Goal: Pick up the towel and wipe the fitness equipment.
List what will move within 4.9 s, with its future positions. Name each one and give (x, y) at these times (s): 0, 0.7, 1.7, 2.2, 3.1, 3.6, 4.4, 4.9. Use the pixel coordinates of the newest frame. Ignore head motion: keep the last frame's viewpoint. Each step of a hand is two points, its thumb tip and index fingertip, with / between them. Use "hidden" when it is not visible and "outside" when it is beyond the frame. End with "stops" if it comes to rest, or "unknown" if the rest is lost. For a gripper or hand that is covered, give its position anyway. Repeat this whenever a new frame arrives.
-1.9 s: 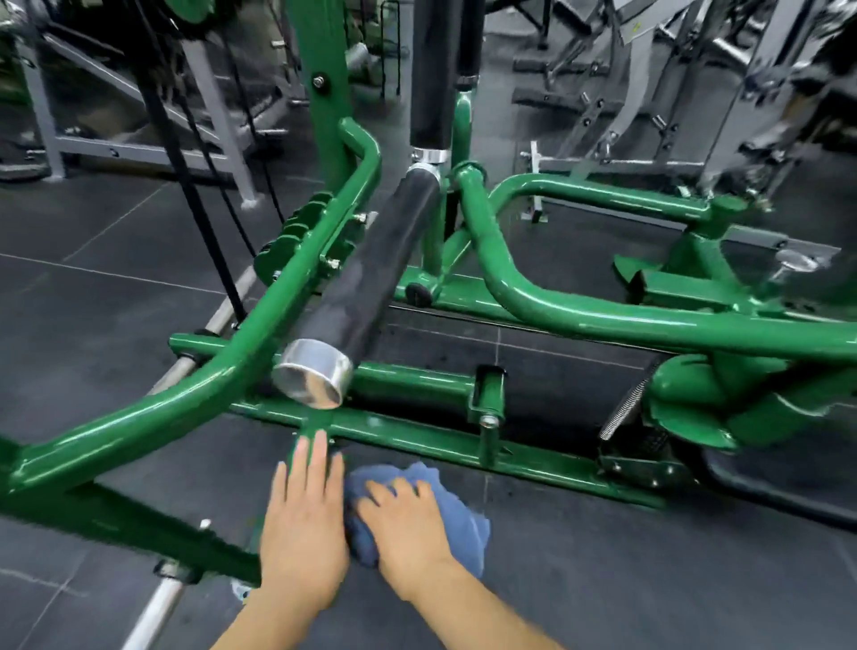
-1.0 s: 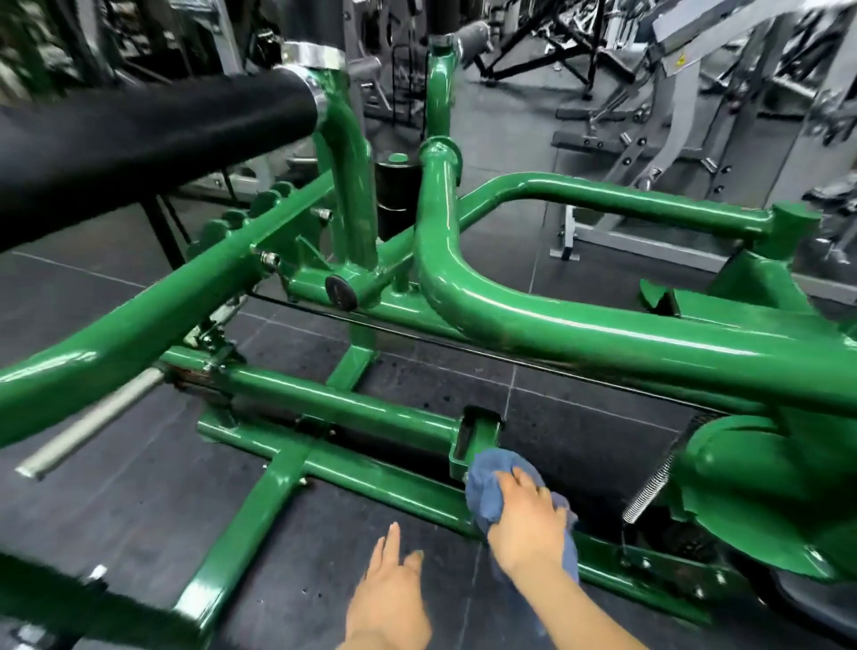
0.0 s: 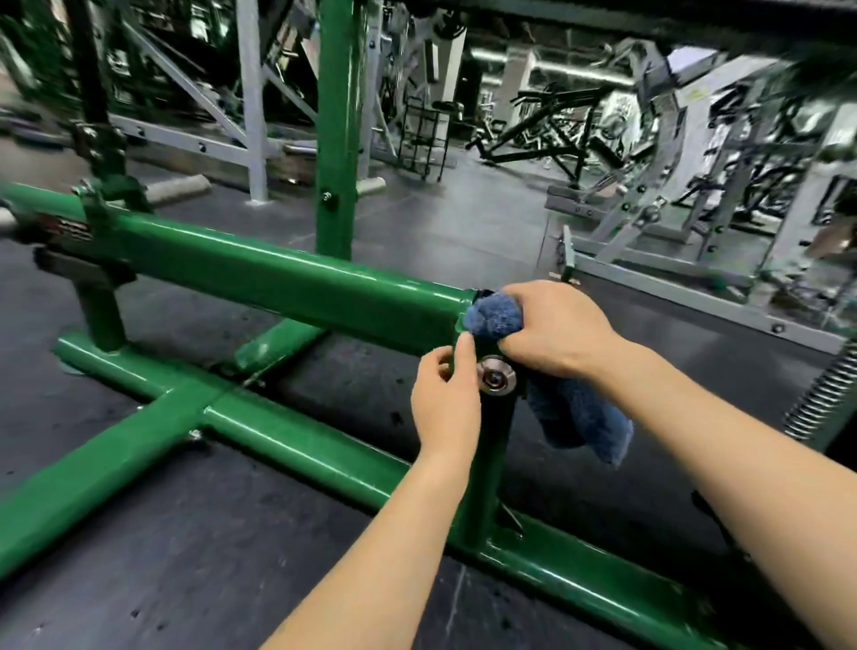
blue towel: (556, 389) (531, 407) (510, 496) (502, 491) (517, 501) (539, 388) (512, 450) (512, 446)
left hand: (468, 333)/(464, 350) (455, 383)/(440, 342) (487, 400)/(486, 332) (480, 407)/(483, 329) (445, 395)/(452, 360) (422, 383)/(436, 396) (465, 419)/(483, 436) (460, 401)/(479, 406)
right hand: (508, 340)/(498, 326) (545, 374)/(523, 317) (521, 441)/(513, 395) (507, 475)/(520, 409) (539, 520)/(523, 428) (471, 395)/(447, 354) (489, 443)/(522, 373) (484, 397)/(540, 352)

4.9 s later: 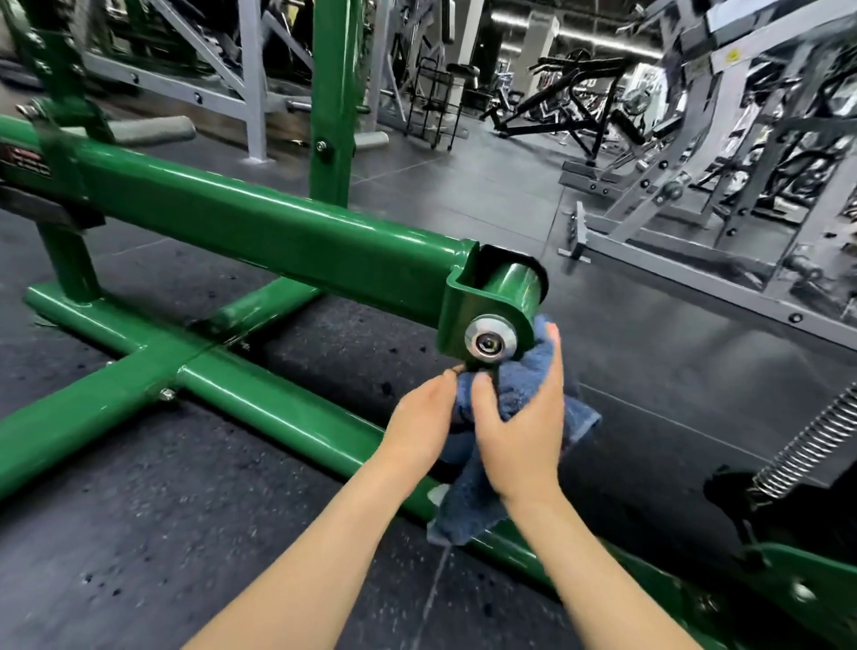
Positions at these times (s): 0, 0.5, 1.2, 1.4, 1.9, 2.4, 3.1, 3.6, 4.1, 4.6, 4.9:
blue towel: (506, 422) (463, 549) (507, 505) (530, 520) (525, 406) (521, 522) (498, 435) (519, 558) (537, 570) (551, 578) (590, 600)
left hand: (451, 371)/(473, 378) (459, 384)/(464, 361) (474, 441)/(441, 362) (477, 452)/(445, 372) (452, 449)/(458, 371) (461, 491)/(456, 399) (415, 429)/(424, 412) (422, 525)/(431, 489) (446, 556)/(456, 528) (475, 564)/(481, 551) (490, 566)/(505, 516)
right hand: (478, 366)/(546, 317) (475, 475)/(478, 438) (487, 492)/(501, 420) (501, 520)/(506, 452) (515, 393)/(538, 324) (491, 498)/(503, 449) (453, 516)/(455, 419) (502, 567)/(481, 535) (491, 567)/(482, 501) (501, 569)/(484, 511) (562, 572)/(556, 522)

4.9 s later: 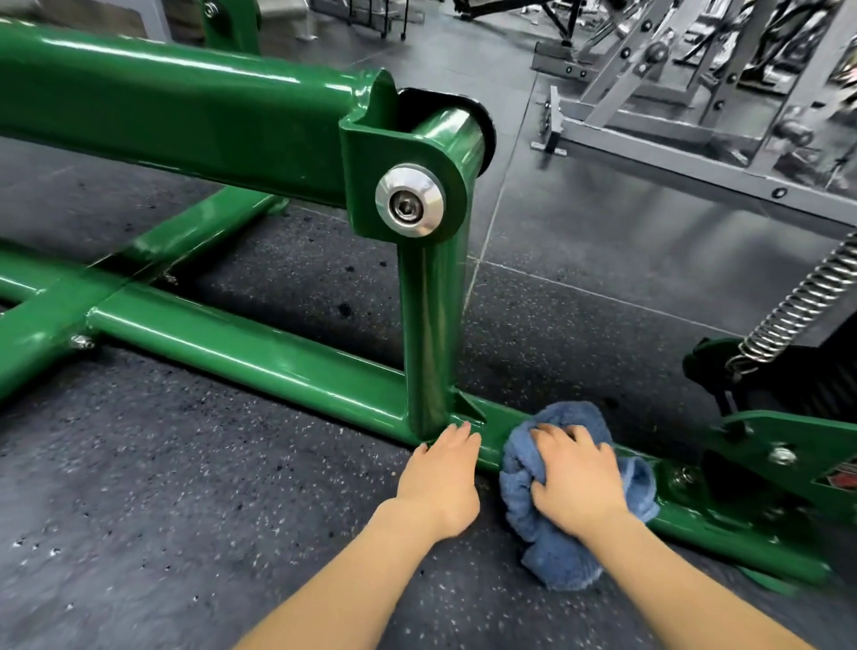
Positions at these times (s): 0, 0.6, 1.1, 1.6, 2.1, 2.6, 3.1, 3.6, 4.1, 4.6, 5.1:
blue towel: (565, 489) (570, 484) (611, 513) (618, 505) (527, 483) (654, 542) (720, 587) (767, 619) (799, 626) (823, 609) (819, 624)
left hand: (459, 471)/(474, 421) (485, 469)/(485, 415) (525, 502)/(536, 442) (510, 506)/(528, 452) (448, 478)/(455, 436) (539, 515)/(553, 461) (596, 529)/(610, 476) (625, 552)/(641, 498) (688, 585)/(704, 524) (664, 556)/(675, 492) (638, 548)/(644, 484)
right hand: (535, 467)/(529, 420) (545, 460)/(532, 411) (587, 503)/(569, 442) (601, 478)/(591, 435) (468, 461)/(459, 419) (626, 518)/(608, 463) (719, 618)/(685, 534) (782, 644)/(753, 568) (804, 635)/(785, 572) (802, 551)/(790, 506) (816, 598)/(801, 564)

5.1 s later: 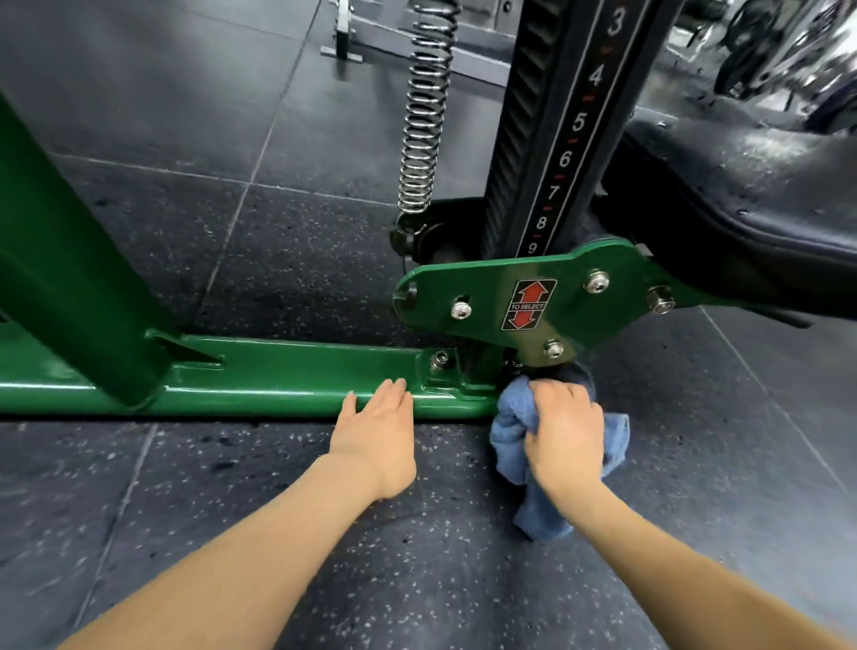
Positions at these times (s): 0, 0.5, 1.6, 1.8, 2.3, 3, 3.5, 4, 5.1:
blue towel: (549, 449) (509, 440) (460, 357) (466, 321) (556, 384) (576, 359) (616, 371) (586, 403) (490, 469)
left hand: (399, 441)/(406, 378) (393, 447)/(407, 381) (398, 339)/(409, 328) (385, 326)/(401, 323) (412, 382)/(428, 341) (473, 367)/(515, 268) (482, 364)/(516, 266) (470, 396)/(512, 319) (400, 463)/(422, 400)
right hand: (547, 429)/(536, 405) (510, 431)/(518, 405) (467, 351)/(433, 300) (445, 344)/(416, 284) (534, 380)/(504, 348) (577, 364)/(537, 315) (639, 375)/(599, 317) (586, 437)/(572, 384) (498, 479)/(494, 424)

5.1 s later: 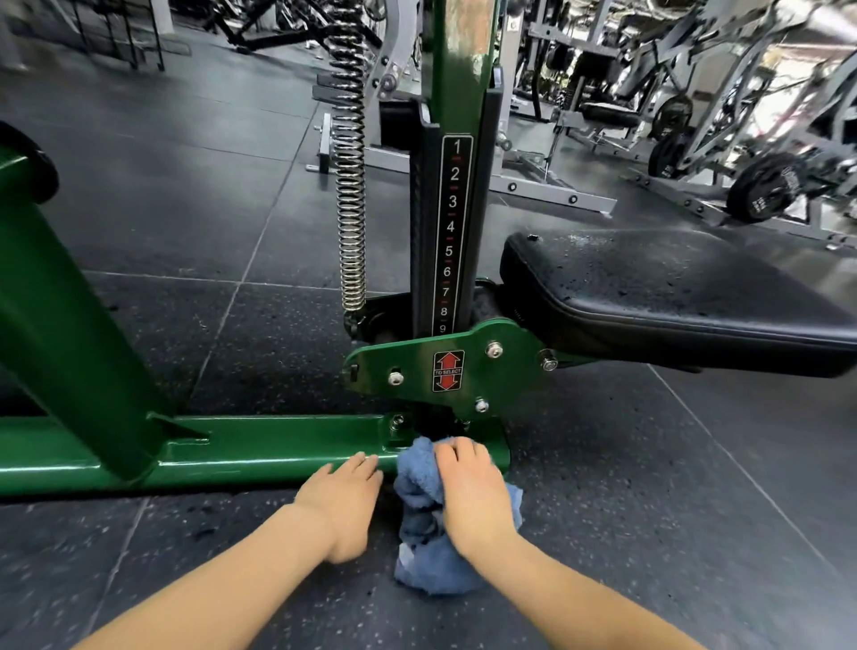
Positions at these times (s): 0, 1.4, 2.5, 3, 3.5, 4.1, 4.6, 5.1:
blue towel: (442, 516) (400, 470) (438, 270) (449, 325) outside (463, 189) (450, 206) (441, 140)
left hand: (360, 514)/(381, 457) (338, 495)/(342, 456) (357, 334)/(383, 287) (374, 332)/(403, 310) (346, 166)/(310, 82) (350, 218)/(343, 112) (353, 251)/(363, 172) (323, 194)/(351, 181)
right hand: (450, 525)/(444, 474) (413, 466)/(434, 418) (407, 312)/(445, 218) (448, 326)/(449, 253) outside (482, 195)/(534, 78) (478, 148)/(492, 87) (381, 134)/(396, 67)

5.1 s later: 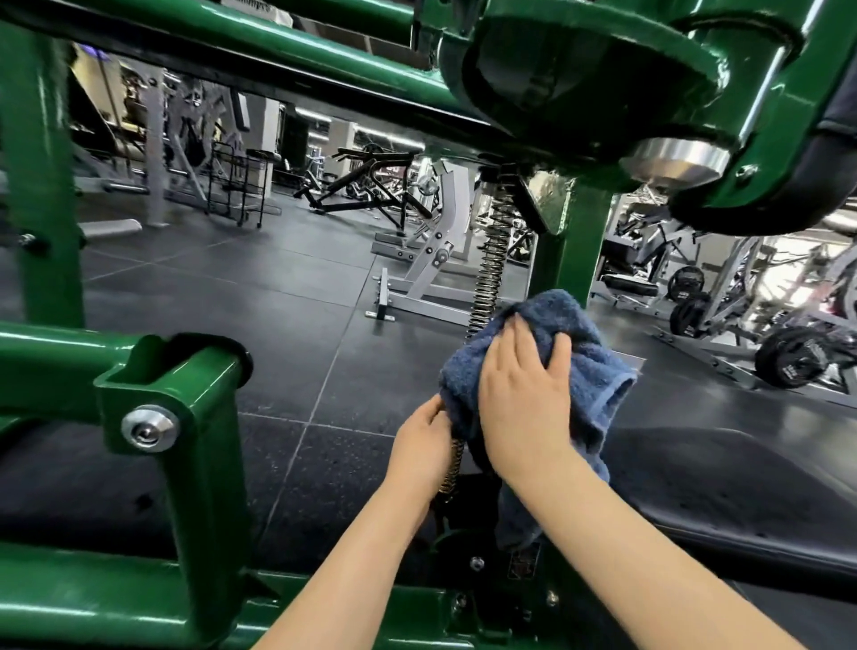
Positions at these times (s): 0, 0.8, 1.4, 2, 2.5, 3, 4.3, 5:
blue towel: (542, 389) (452, 331) (458, 381) (426, 486) (438, 519) (442, 481) (545, 541) (547, 511)
left hand: (445, 408)/(462, 394) (416, 385)/(443, 389) (406, 383)/(450, 413) (403, 425)/(424, 436) (413, 453)/(425, 470) (426, 422)/(444, 434) (450, 481)/(473, 462) (495, 480)/(507, 487)
right hand: (501, 383)/(509, 334) (463, 289)/(516, 225) (463, 339)/(498, 307) (436, 446)/(468, 419) (425, 480)/(449, 464) (453, 434)/(465, 414) (555, 554)/(548, 522) (540, 484)/(541, 459)

